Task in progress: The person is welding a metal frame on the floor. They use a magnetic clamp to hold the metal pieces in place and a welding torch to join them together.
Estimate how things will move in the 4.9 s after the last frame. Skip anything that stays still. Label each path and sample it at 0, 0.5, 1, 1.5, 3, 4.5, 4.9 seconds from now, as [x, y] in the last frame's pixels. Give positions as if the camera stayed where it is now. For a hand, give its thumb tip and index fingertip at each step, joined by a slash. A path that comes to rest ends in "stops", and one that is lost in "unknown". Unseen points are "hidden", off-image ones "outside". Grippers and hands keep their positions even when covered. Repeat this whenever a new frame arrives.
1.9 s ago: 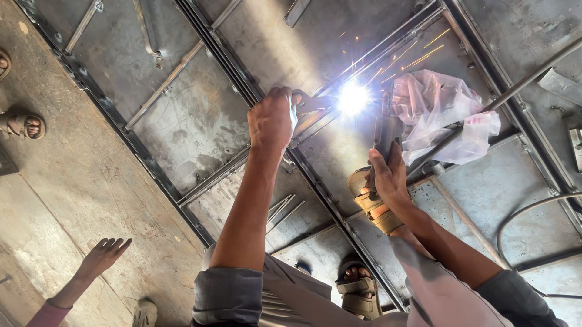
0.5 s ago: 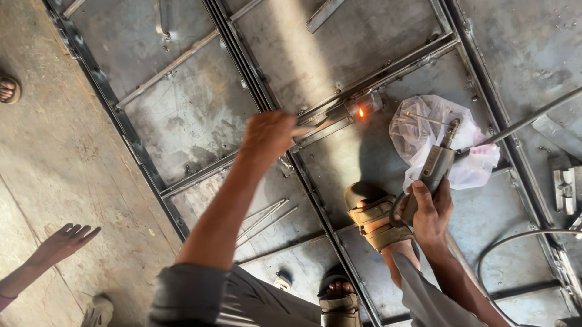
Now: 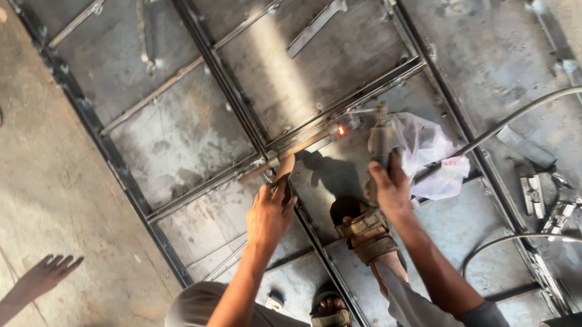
welding electrode holder: [382, 153] [382, 129] [363, 100] [369, 113] [375, 111] [380, 110] [384, 109]
rusty slide bolt with slotted handle: [286, 165] [297, 169] [319, 165] stops
left hand: [294, 198]/[282, 181] [298, 206]/[307, 205] [322, 201]/[336, 203] [322, 204]/[338, 210] [318, 204]/[333, 207] stops
right hand: [374, 164]/[377, 157] [384, 158]/[392, 120] [381, 118]/[364, 87] [386, 128]/[368, 100] [384, 125]/[368, 98] [390, 123]/[372, 97] [394, 122]/[376, 95]

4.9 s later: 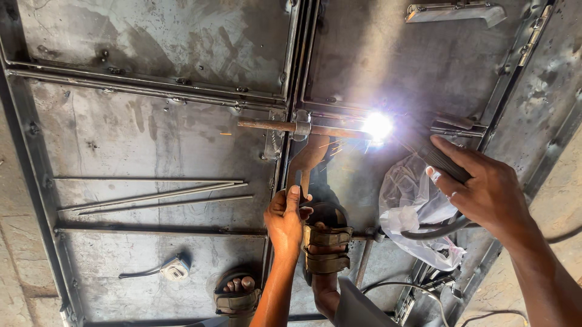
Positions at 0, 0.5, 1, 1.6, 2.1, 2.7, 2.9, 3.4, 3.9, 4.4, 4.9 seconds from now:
welding electrode holder: [435, 154] [430, 154] [429, 160] [398, 167] [390, 165] [389, 164] [388, 163] [388, 162] [385, 162] [378, 161] [515, 211]
rusty slide bolt with slotted handle: [313, 150] [312, 149] [304, 145] [296, 140] [293, 139] [296, 139] [295, 138] [292, 138] [293, 139] [290, 138] [289, 136]
left hand: [294, 186]/[302, 195] [292, 187]/[300, 195] [293, 189]/[271, 165] [276, 182]/[262, 158] [273, 183]/[253, 159] [277, 183]/[261, 158] [275, 183]/[259, 157] [273, 183]/[255, 157] [274, 184]/[256, 157] [271, 184]/[253, 157] [264, 176]/[265, 168]
right hand: [434, 173]/[438, 137] [429, 171]/[435, 136] [419, 185]/[441, 161] [393, 186]/[404, 164] [384, 185]/[395, 163] [380, 183]/[391, 162] [381, 182]/[391, 162] [381, 180]/[389, 160] [379, 181]/[388, 161] [370, 181]/[385, 161] [494, 208]/[517, 203]

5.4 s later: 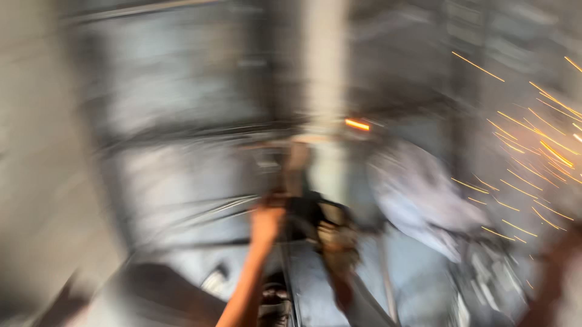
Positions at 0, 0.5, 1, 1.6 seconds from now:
welding electrode holder: [533, 235] [516, 280] [450, 261] hidden
left hand: [283, 207]/[281, 200] [285, 200]/[285, 198] [262, 202]/[260, 183] [220, 202]/[219, 197]

